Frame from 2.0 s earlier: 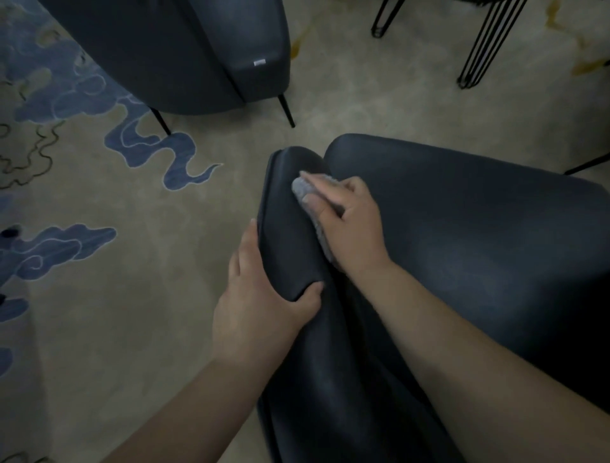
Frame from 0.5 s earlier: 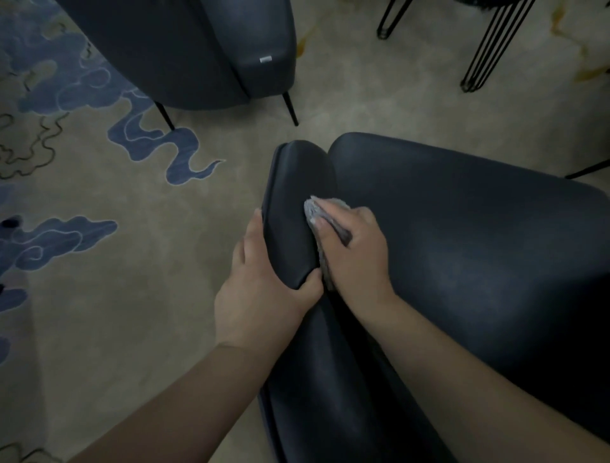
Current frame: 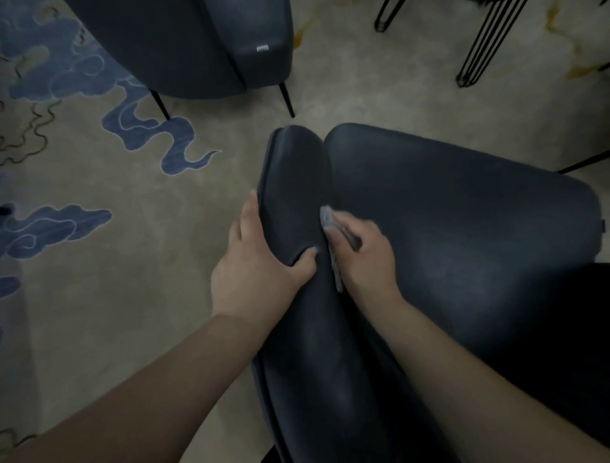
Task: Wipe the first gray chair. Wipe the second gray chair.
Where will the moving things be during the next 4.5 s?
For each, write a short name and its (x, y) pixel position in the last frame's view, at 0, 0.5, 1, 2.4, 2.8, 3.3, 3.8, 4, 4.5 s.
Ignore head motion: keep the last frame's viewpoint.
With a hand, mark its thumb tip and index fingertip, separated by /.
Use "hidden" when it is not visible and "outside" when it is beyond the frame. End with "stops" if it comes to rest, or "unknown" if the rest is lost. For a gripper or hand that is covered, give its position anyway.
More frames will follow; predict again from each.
small gray cleaning cloth: (331, 229) (355, 249) (174, 185) outside outside outside outside outside outside
left hand: (316, 250)/(255, 190) (279, 236)/(241, 188) (63, 214)/(59, 152) outside outside outside outside outside outside
right hand: (327, 228)/(322, 213) (349, 232)/(342, 212) (162, 159)/(162, 144) outside outside outside outside outside outside

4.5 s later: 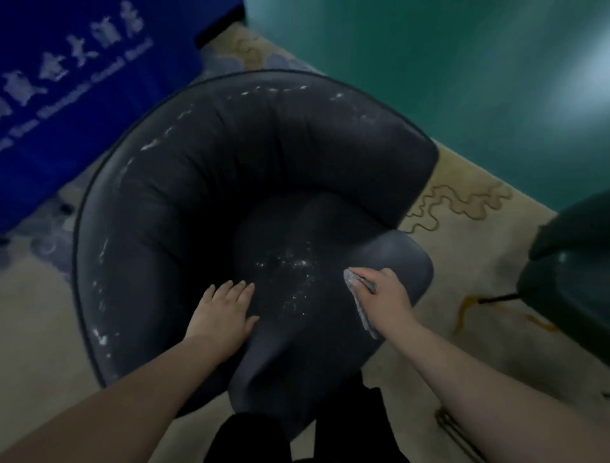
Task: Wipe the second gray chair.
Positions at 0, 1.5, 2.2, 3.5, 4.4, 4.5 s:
small gray cleaning cloth: (356, 290) (266, 334) (263, 315) (324, 246) (292, 244) (305, 229)
left hand: (257, 311)/(250, 275) (271, 376)/(237, 356) (273, 357)/(239, 339) (300, 308)/(273, 284) (296, 304)/(267, 281) (293, 303)/(263, 281)
right hand: (352, 277)/(349, 266) (269, 344)/(260, 335) (271, 322)/(258, 316) (322, 247)/(321, 238) (294, 245)/(288, 236) (305, 230)/(303, 220)

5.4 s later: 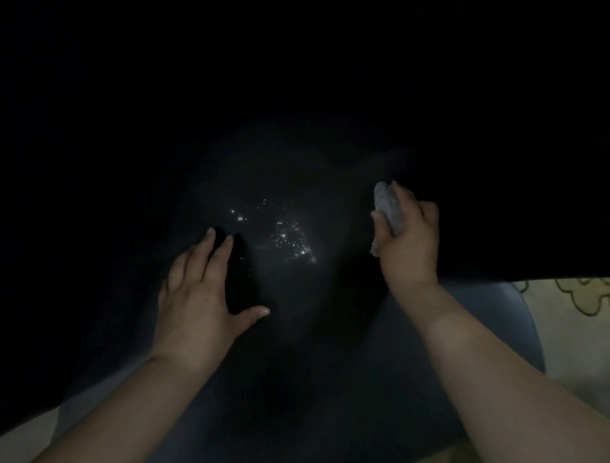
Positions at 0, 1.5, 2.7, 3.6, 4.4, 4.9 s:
small gray cleaning cloth: (385, 205) (393, 186) (258, 242) (223, 243) (252, 231) (284, 193)
left hand: (267, 313)/(227, 236) (264, 314)/(226, 237) (238, 314)/(186, 247) (221, 349)/(168, 280) (211, 357)/(155, 293) (208, 307)/(158, 255)
right hand: (376, 214)/(397, 182) (391, 194)/(397, 174) (277, 230)/(245, 228) (227, 254)/(224, 223) (261, 243)/(253, 232) (285, 203)/(279, 176)

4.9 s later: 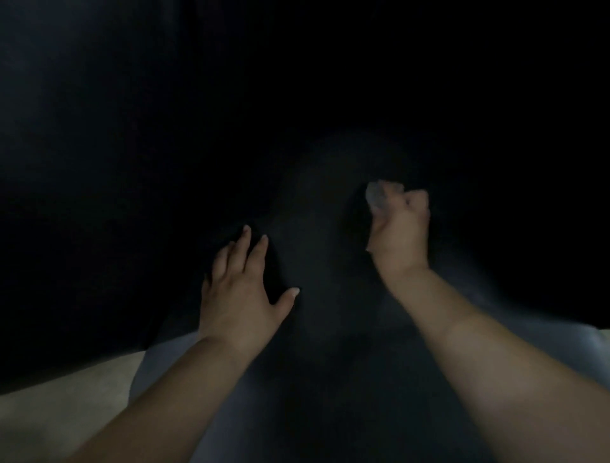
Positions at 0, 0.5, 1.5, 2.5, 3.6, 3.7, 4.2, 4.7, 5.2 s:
small gray cleaning cloth: (378, 196) (302, 168) (311, 208) (479, 279) hidden hidden hidden outside outside
left hand: (299, 286)/(261, 230) (303, 250)/(265, 197) (288, 268)/(264, 213) (101, 453)/(160, 269) unknown
right hand: (378, 205)/(377, 180) (307, 173)/(301, 154) (318, 224)/(311, 206) (494, 257)/(487, 179) unknown

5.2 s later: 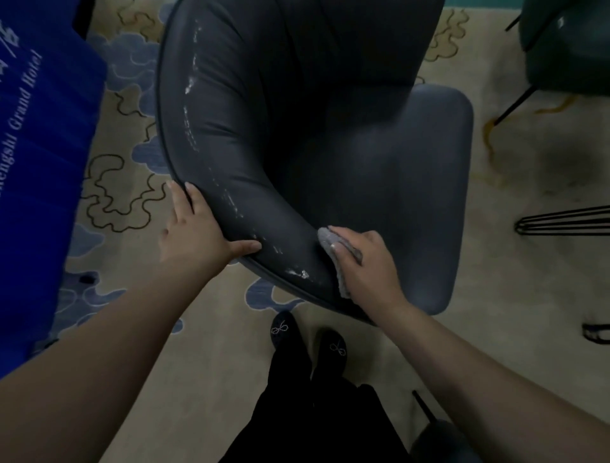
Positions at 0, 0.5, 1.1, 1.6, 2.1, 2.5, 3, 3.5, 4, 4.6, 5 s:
small gray cleaning cloth: (335, 250) (343, 257) (284, 270) (321, 240) (276, 244) (257, 222) (240, 210) (245, 164) (224, 149) (185, 132) (190, 95)
left hand: (260, 243)/(189, 177) (260, 243)/(188, 178) (260, 243)/(188, 178) (262, 244)/(190, 179) (259, 246)/(190, 179) (244, 241)/(188, 169) (203, 230)/(185, 170) (195, 227)/(183, 168) (201, 208)/(170, 141) (206, 184)/(155, 123) (210, 156)/(151, 96)
right hand: (333, 242)/(329, 224) (343, 249)/(334, 240) (286, 281)/(275, 265) (313, 236)/(313, 220) (269, 246)/(262, 225) (246, 231)/(242, 207) (239, 217)/(231, 194) (239, 162)/(245, 146) (218, 145)/(220, 121) (183, 140)/(167, 120) (187, 105)/(178, 82)

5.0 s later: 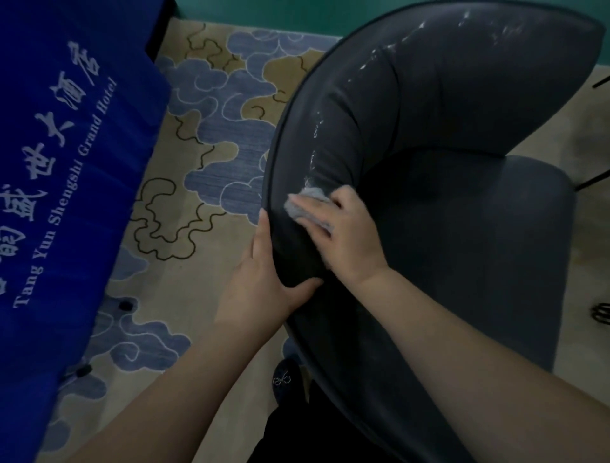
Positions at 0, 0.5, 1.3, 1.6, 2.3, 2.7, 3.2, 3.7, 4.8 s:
small gray cleaning cloth: (306, 205) (333, 185) (349, 149) (315, 124) (351, 151) (358, 156) (347, 110) (367, 69) (414, 67)
left hand: (322, 281)/(264, 206) (324, 239)/(261, 172) (326, 210)/(269, 149) (325, 210)/(267, 150) (324, 209)/(266, 152) (320, 199)/(266, 147) (302, 142)/(300, 105) (334, 80)/(337, 63) (378, 29)/(382, 32)
right hand: (300, 217)/(295, 191) (331, 189)/(330, 162) (346, 152)/(349, 125) (313, 133)/(312, 103) (347, 147)/(347, 126) (351, 151)/(354, 131) (348, 105)/(358, 78) (365, 63)/(380, 47) (415, 60)/(431, 47)

